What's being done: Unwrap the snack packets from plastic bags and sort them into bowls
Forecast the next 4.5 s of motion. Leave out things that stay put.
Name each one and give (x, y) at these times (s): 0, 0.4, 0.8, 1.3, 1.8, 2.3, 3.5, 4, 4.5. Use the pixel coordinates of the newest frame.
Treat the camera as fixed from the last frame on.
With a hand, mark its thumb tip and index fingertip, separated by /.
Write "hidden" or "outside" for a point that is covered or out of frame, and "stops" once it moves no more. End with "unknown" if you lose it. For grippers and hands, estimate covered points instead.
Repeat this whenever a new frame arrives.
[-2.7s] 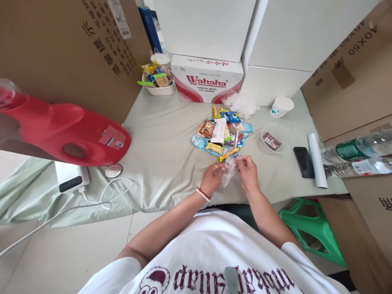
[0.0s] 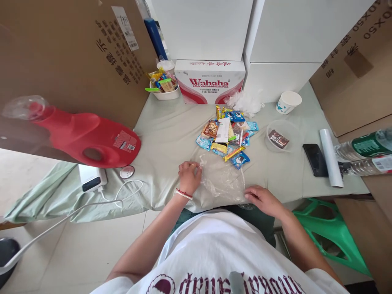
clear plastic wrap: (220, 180) (223, 185) (211, 175) (209, 170) (216, 171) (223, 170) (207, 167) (213, 178) (218, 177)
left hand: (202, 167)/(200, 168) (208, 172)/(205, 173) (193, 162)/(189, 166) (192, 167)/(193, 159) (201, 185)/(205, 189) (217, 170)/(215, 170) (193, 163)/(189, 163) (196, 151)/(192, 151) (205, 171)/(207, 165)
right hand: (247, 192)/(246, 194) (235, 166)/(238, 159) (231, 163)/(235, 166) (234, 159)/(238, 165) (237, 159)/(240, 164) (240, 162)/(241, 166) (234, 169)/(235, 177) (206, 205)/(202, 204) unknown

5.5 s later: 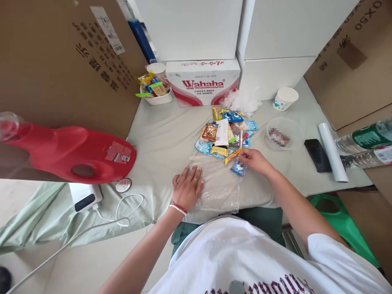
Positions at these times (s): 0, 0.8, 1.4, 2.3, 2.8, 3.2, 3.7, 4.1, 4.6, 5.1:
clear plastic wrap: (217, 186) (219, 196) stops
white snack packet: (222, 132) (243, 126) (206, 182) (220, 177) (218, 184) stops
pale pink snack packet: hidden hidden hidden hidden (241, 127) (259, 124) (259, 137) (259, 148) stops
dark blue snack packet: (239, 167) (239, 167) (239, 167) (239, 167) (239, 167) (239, 167) (239, 167) (239, 167) (237, 165) (234, 152)
left hand: (201, 181)/(201, 170) (207, 185)/(204, 171) (204, 186)/(201, 172) (202, 196)/(200, 177) (202, 195)/(200, 176) (202, 195)/(200, 176) (204, 198)/(199, 176) stops
right hand: (236, 157)/(238, 159) (241, 129)/(242, 127) (217, 191)/(209, 180) (227, 188)/(219, 180) (237, 124)/(245, 122) (254, 128)/(260, 125) (231, 149)/(228, 141) (235, 136)/(231, 131) (243, 173)/(241, 166) (245, 147)/(238, 145)

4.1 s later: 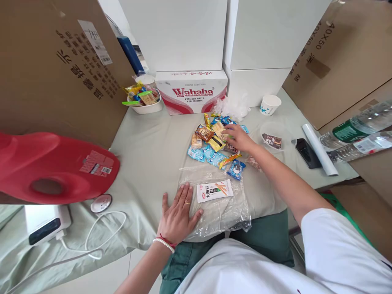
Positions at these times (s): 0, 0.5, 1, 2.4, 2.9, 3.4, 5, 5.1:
dark blue snack packet: (236, 169) (233, 167) (229, 155) (230, 159) stops
right hand: (228, 139)/(224, 135) (240, 176)/(237, 170) (240, 150)/(232, 149) (221, 121)/(218, 122) (218, 122)/(219, 119) (225, 139)/(223, 134) unknown

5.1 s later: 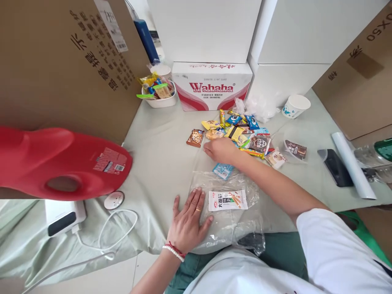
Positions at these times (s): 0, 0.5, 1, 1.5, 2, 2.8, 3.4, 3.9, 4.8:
red-edged clear snack packet: hidden hidden (258, 139) (262, 134) (272, 155) (238, 145) (239, 150) (239, 151) (239, 154)
orange cracker packet: (214, 135) (214, 135) (214, 135) (214, 135) (214, 135) (214, 135) (214, 135) (210, 152) (211, 152)
right hand: (206, 150)/(208, 151) (216, 148)/(212, 141) (253, 147)/(254, 139) (261, 137)/(271, 127) (271, 149)/(264, 140) (256, 161)/(245, 161) (246, 145)/(240, 144) (220, 152)/(213, 147) unknown

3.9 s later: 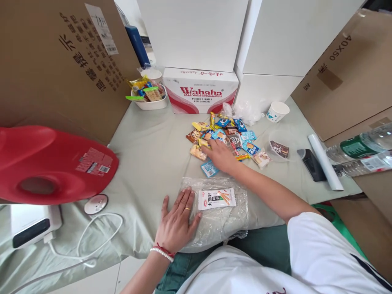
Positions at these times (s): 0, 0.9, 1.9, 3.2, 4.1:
yellow snack bar: (213, 119) (213, 119) (214, 120) (205, 196) (214, 199)
left hand: (198, 213)/(195, 191) (198, 213)/(195, 191) (197, 211)/(195, 188) (200, 213)/(196, 191) (184, 246)/(193, 227)

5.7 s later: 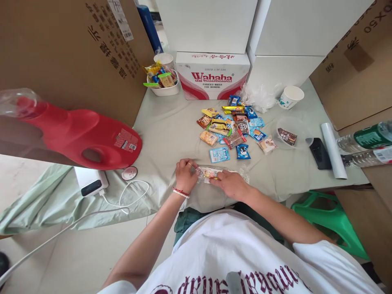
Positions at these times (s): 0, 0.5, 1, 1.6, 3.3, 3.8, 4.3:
clear plastic wrap: (217, 176) (218, 175) (231, 177) (223, 172) (235, 166) (294, 130) (281, 134)
white snack packet: (210, 176) (213, 175) (228, 175) (223, 172) (235, 166) (293, 130) (281, 134)
yellow snack bar: (210, 174) (213, 175) (227, 176) (225, 175) hidden hidden hidden
left hand: (196, 168)/(197, 168) (207, 170)/(204, 173) (219, 174)/(219, 172) (225, 175)/(222, 174) (232, 167)/(230, 161) (194, 175)/(195, 171) (189, 180)/(188, 174)
right hand: (219, 183)/(210, 181) (217, 182)/(209, 179) (242, 188)/(238, 183) (229, 172)/(230, 174) (232, 167)/(229, 160) (297, 126)/(294, 125) (283, 106)/(282, 108)

